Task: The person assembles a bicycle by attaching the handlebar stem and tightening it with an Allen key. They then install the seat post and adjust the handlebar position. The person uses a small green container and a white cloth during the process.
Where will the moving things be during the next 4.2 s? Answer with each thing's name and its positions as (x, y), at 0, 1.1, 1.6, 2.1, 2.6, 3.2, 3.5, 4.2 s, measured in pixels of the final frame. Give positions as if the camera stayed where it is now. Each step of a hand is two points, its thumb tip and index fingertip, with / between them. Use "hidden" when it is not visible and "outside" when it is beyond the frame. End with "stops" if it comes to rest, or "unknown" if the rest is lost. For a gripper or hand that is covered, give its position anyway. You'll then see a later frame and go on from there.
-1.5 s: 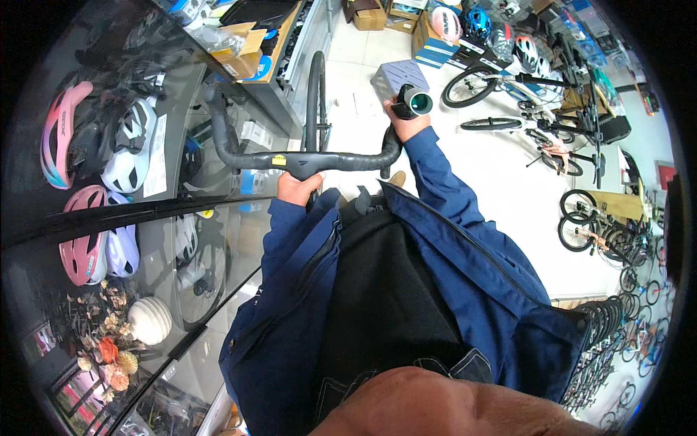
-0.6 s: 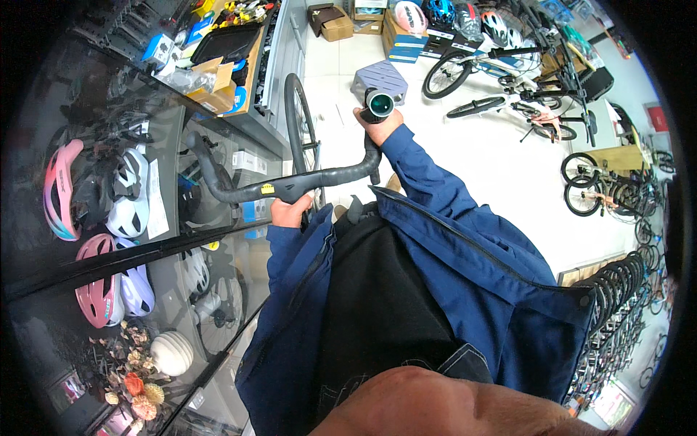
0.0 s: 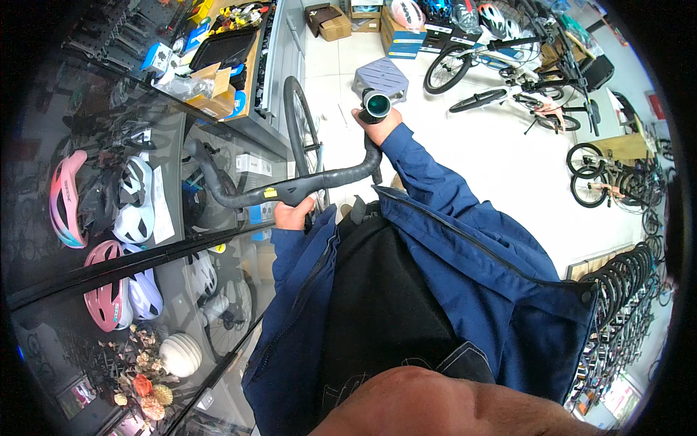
road bicycle with black drop handlebars: (296, 190) (296, 190) (295, 188) (296, 188) (293, 187) (287, 180) stops
small white funnel cup with green interior: (377, 106) (373, 108) (372, 107) (371, 107) (368, 100) (359, 76) stops
left hand: (312, 197)/(310, 196) (310, 196)/(309, 198) (309, 195)/(308, 195) (310, 196)/(308, 196) (306, 195)/(306, 192) (302, 187)/(299, 189) stops
right hand: (352, 117)/(362, 109) (349, 121)/(360, 107) (348, 117)/(362, 111) (347, 117)/(362, 109) (343, 112)/(359, 107) (335, 104)/(350, 90) (335, 100)/(353, 86) (340, 96)/(351, 94)

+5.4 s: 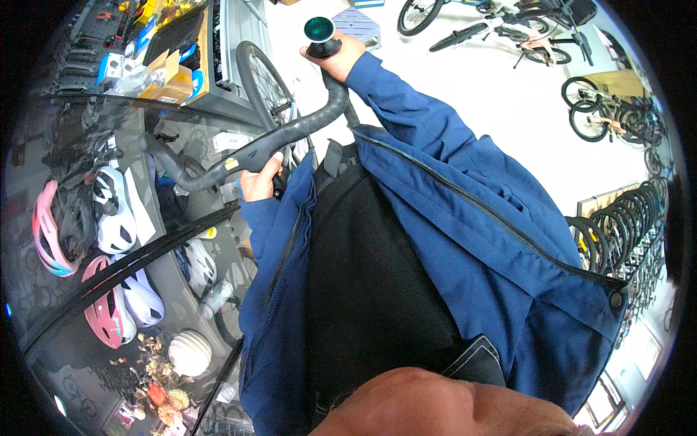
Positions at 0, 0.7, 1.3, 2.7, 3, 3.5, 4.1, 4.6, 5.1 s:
small white funnel cup with green interior: (319, 29) (322, 32) (325, 35) (322, 49) (313, 43) (307, 36) (309, 37) (316, 38) (321, 49)
left hand: (278, 156)/(275, 155) (279, 155)/(277, 159) (280, 156)/(279, 158) (278, 161)/(276, 160) (270, 168)/(267, 164) (267, 163)/(264, 159) (269, 161)/(265, 156) (274, 154)/(270, 150) (280, 151)/(277, 150)
right hand: (301, 53)/(316, 45) (301, 59)/(319, 45) (306, 55)/(319, 51) (296, 66)/(308, 60) (294, 54)/(302, 42) (290, 47)/(304, 32) (292, 49)/(305, 36) (298, 51)/(309, 42) (302, 63)/(317, 54)

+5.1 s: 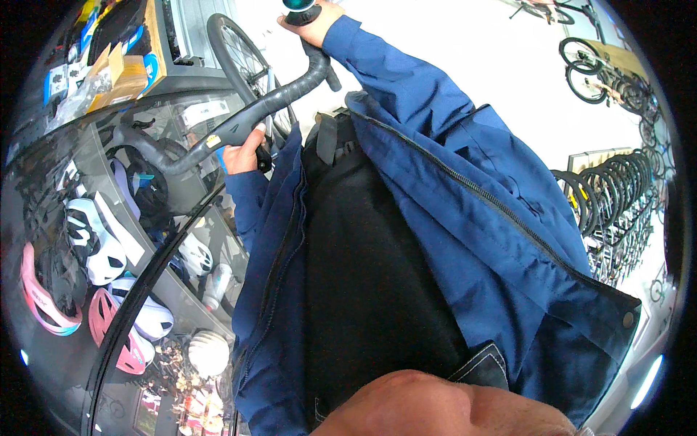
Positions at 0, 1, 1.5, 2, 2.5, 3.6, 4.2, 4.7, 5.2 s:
road bicycle with black drop handlebars: (243, 124) (250, 126) (252, 126) (256, 124) (253, 126) (242, 135) (241, 135) (245, 131) (256, 120)
small white funnel cup with green interior: (298, 4) (300, 23) (302, 26) (310, 29) (290, 37) (226, 70) (226, 69) (242, 64) (283, 37)
left hand: (261, 129)/(257, 127) (265, 128)/(264, 131) (269, 128)/(265, 129) (271, 128)/(267, 128) (239, 126)/(232, 132) (219, 125)/(222, 135) (219, 125)/(222, 135) (223, 123)/(224, 133) (233, 113)/(233, 125)
right hand: (276, 24)/(294, 11) (281, 41)/(292, 35) (280, 44)/(294, 34) (284, 45)/(301, 35) (276, 44)/(293, 35) (293, 74)/(289, 45) (293, 75)/(289, 47) (299, 73)/(289, 42) (281, 48)/(291, 22)

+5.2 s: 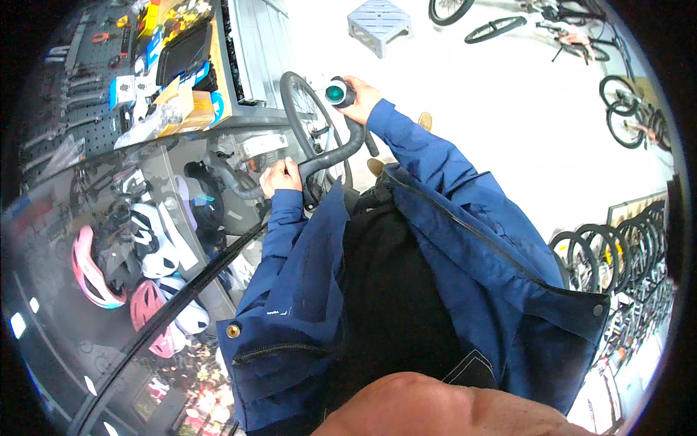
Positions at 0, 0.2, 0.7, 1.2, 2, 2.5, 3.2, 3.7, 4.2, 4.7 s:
small white funnel cup with green interior: (335, 94) (343, 85) (356, 81) stops
left hand: (290, 159)/(289, 169) (294, 157)/(293, 166) (296, 156)/(295, 160) (296, 156)/(295, 162) (291, 147)/(287, 149) (296, 144)/(292, 144) (302, 144)/(297, 144) (301, 148)/(297, 150) stops

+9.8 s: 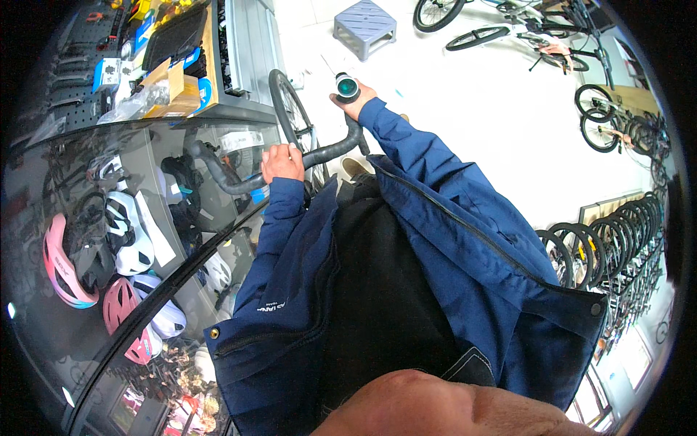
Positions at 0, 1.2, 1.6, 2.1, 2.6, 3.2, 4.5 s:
road bicycle with black drop handlebars: (309, 159) (295, 167) (287, 172) (294, 170) (305, 159) (298, 165) (298, 165)
small white funnel cup with green interior: (346, 87) (313, 98) (295, 105) (309, 103) (333, 91) stops
small white cloth: hidden hidden (341, 115) (346, 110) (294, 127) hidden hidden
left hand: (292, 146)/(288, 150) (280, 152)/(277, 162) (276, 154)/(273, 163) (280, 154)/(278, 162) (299, 130)/(291, 126) (328, 98)/(326, 83) (330, 93)/(334, 80)
right hand: (329, 97)/(339, 88) (347, 115)/(344, 89) (336, 128)/(333, 100) (343, 122)/(338, 94) (345, 105)/(344, 71) (334, 102)/(330, 81) (338, 102)/(331, 79)

